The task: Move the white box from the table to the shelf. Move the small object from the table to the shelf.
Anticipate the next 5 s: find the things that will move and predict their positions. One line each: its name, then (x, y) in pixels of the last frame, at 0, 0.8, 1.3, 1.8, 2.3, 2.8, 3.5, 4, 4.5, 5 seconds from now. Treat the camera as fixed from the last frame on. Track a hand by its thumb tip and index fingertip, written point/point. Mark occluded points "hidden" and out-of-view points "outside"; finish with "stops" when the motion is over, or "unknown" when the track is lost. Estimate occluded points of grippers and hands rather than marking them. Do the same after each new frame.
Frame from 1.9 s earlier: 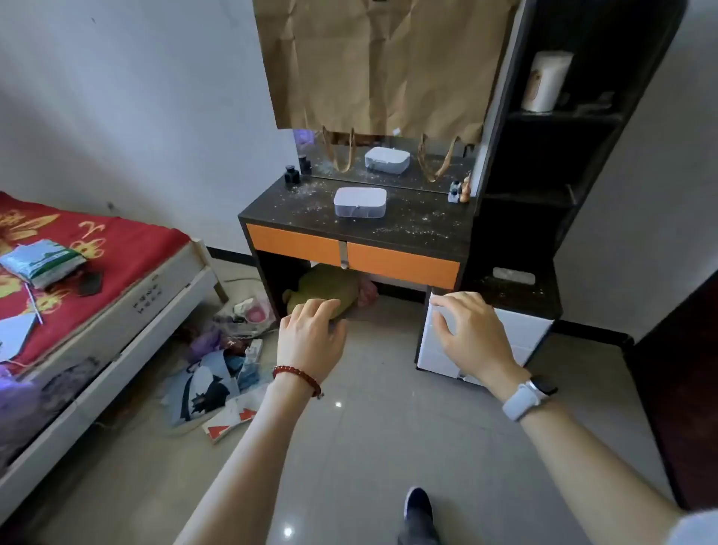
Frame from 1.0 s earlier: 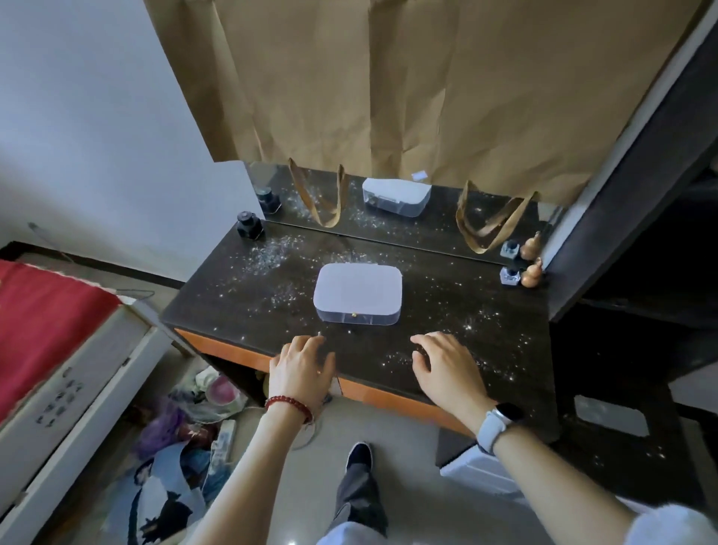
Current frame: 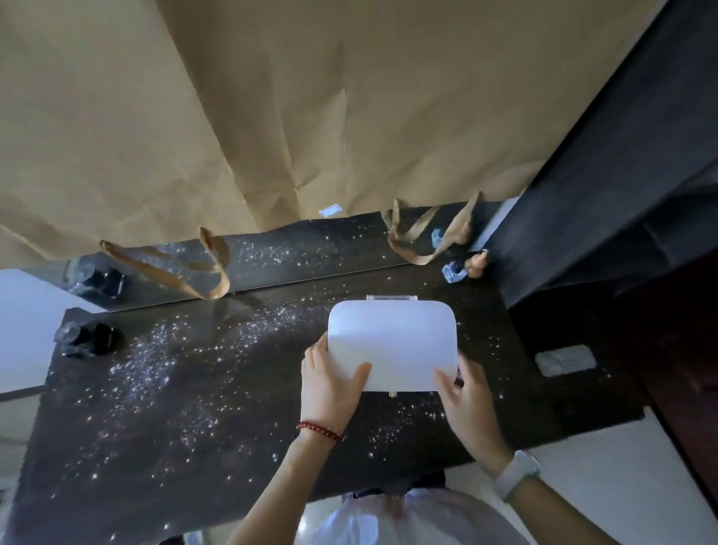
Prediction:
white plastic box: (393, 344) (663, 276) (652, 240) stops
small clear ink bottle: (454, 272) (454, 272) (454, 272) (454, 272) (454, 272) (453, 274) (592, 319) (575, 265) (579, 249) (574, 243)
small orange gourd: (477, 264) (477, 264) (477, 264) (477, 264) (477, 264) (488, 262) (627, 334) (672, 322) (673, 307) (663, 281)
left hand: (366, 363)/(330, 331) (637, 298)/(589, 264) (624, 265)/(578, 240) (591, 328)/(558, 299) (443, 323)/(424, 304) (452, 278)/(446, 256) (599, 326)/(587, 302) (575, 273)/(556, 253) (576, 301)/(572, 256) (594, 307)/(579, 271)
right hand: (435, 373)/(442, 352) (702, 301)/(700, 285) (673, 266)/(692, 242) (646, 318)/(660, 291) (477, 291)/(472, 262) (475, 292)/(472, 278) (608, 339)/(620, 310) (659, 318)/(661, 299) (669, 306)/(667, 284) (665, 284)/(663, 263)

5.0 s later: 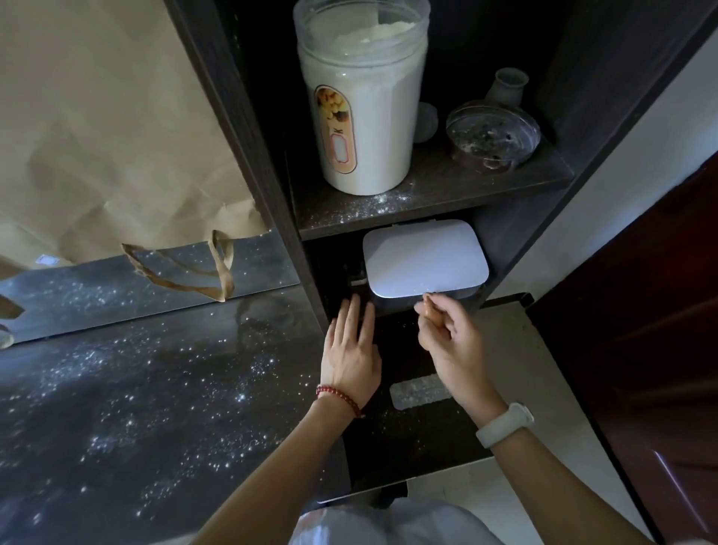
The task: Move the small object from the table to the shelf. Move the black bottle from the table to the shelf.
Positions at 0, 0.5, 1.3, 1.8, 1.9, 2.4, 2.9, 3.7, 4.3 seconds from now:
small orange gourd: (433, 315) (351, 297) (357, 291) stops
small clear plastic case: (421, 391) (421, 391) (421, 391) (421, 391) (414, 392) (410, 386) (439, 248) (445, 250) (445, 250)
left hand: (373, 344)/(365, 304) (324, 312)/(303, 281) (347, 390)/(323, 352) (346, 412)/(325, 380) (344, 413)/(323, 384) (344, 417)/(324, 387) (350, 413)/(326, 373) (164, 498)/(163, 468) outside
right hand: (419, 320)/(421, 296) (349, 289)/(349, 283) (395, 364)/(395, 333) (431, 409)/(419, 366) (432, 409)/(420, 369) (415, 411)/(421, 373) (443, 271)/(454, 249) (234, 489)/(229, 472) outside

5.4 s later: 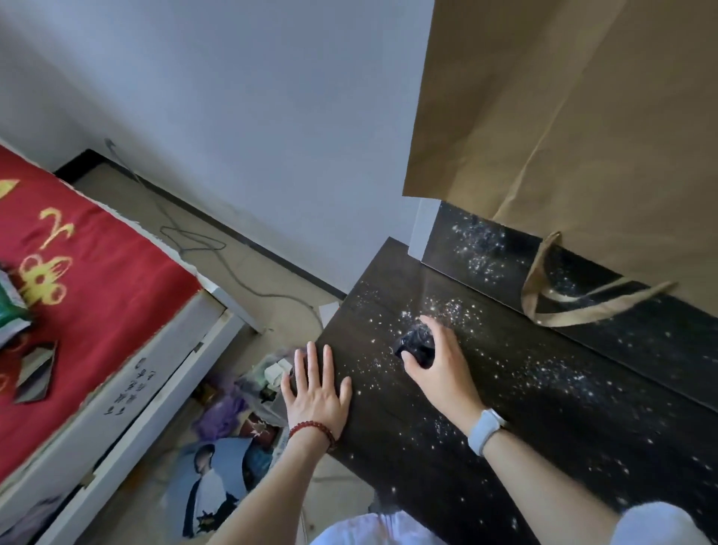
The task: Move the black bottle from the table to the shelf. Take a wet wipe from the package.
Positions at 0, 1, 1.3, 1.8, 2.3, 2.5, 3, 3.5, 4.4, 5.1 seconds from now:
black ink bottle: (416, 345) outside outside outside outside outside stops
left hand: (346, 370)/(322, 341) outside outside outside outside outside unknown
right hand: (404, 351)/(419, 314) outside outside outside outside outside unknown

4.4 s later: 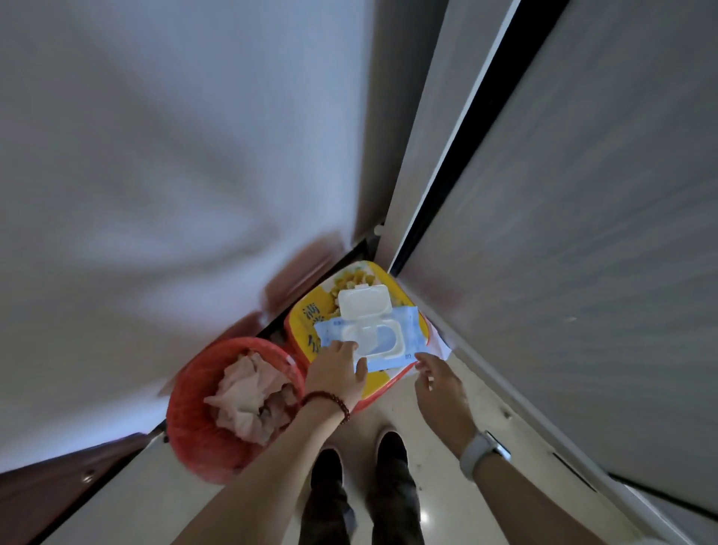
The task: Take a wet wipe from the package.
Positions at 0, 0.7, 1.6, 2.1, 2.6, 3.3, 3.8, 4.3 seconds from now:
blue wet wipe package: (371, 337) (371, 339) (370, 340) (372, 340) (376, 336) (385, 356) (385, 356) hidden
white wet wipe: hidden hidden hidden (380, 332) (416, 286) outside hidden hidden
left hand: (364, 353)/(355, 339) (344, 337)/(345, 340) (342, 340)/(341, 345) (342, 336)/(342, 341) (380, 348)/(354, 316) unknown
right hand: (423, 375)/(415, 356) (379, 348)/(377, 343) (384, 340)/(383, 342) (384, 321)/(381, 327) (445, 267)/(443, 273) (274, 343)/(192, 408) unknown

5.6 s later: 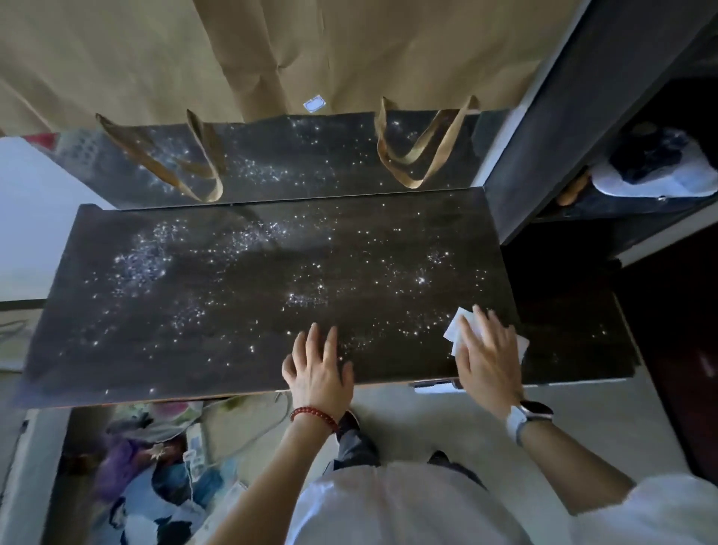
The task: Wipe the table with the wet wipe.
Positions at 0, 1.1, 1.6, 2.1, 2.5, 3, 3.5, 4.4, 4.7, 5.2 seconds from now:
white wet wipe: (480, 335) (471, 320) (421, 322) (445, 272) (425, 265) (416, 236) (381, 262) (318, 365) (377, 342) (331, 333)
left hand: (347, 358)/(331, 324) (348, 339)/(337, 318) (374, 320)/(352, 289) (377, 318)/(351, 291) (377, 318)/(352, 292) (373, 322)/(351, 294) (357, 321)/(340, 302) (258, 370)/(237, 344) (190, 381)/(172, 350) (128, 393)/(121, 366)
right hand: (463, 344)/(463, 325) (464, 333)/(456, 310) (416, 338)/(401, 313) (439, 283)/(432, 267) (419, 279)/(412, 260) (413, 247)/(403, 228) (381, 275)/(361, 258) (303, 387)/(296, 362) (353, 343)/(379, 325) (312, 343)/(330, 317)

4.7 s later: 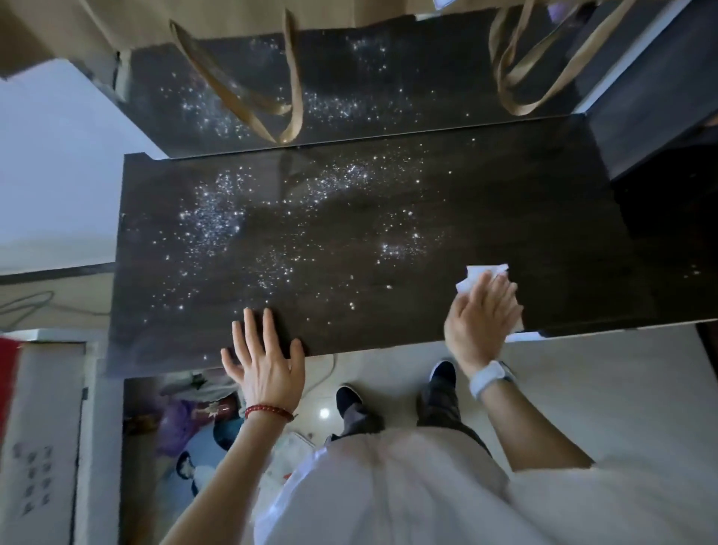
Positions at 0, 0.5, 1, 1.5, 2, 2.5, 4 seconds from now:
white wet wipe: (488, 292) (436, 284) (430, 267) (418, 229) (426, 202) (392, 192) (273, 238)
left hand: (296, 342)/(267, 310) (232, 356)/(212, 330) (269, 316)/(244, 286) (277, 267)/(255, 237) (295, 259)/(275, 235) (296, 257)/(274, 236) (165, 294)/(158, 274)
right hand: (464, 295)/(484, 274) (418, 296)/(430, 268) (413, 275)/(424, 253) (408, 243)/(408, 226) (417, 222)/(412, 199) (387, 209)/(381, 193) (255, 259)/(259, 231)

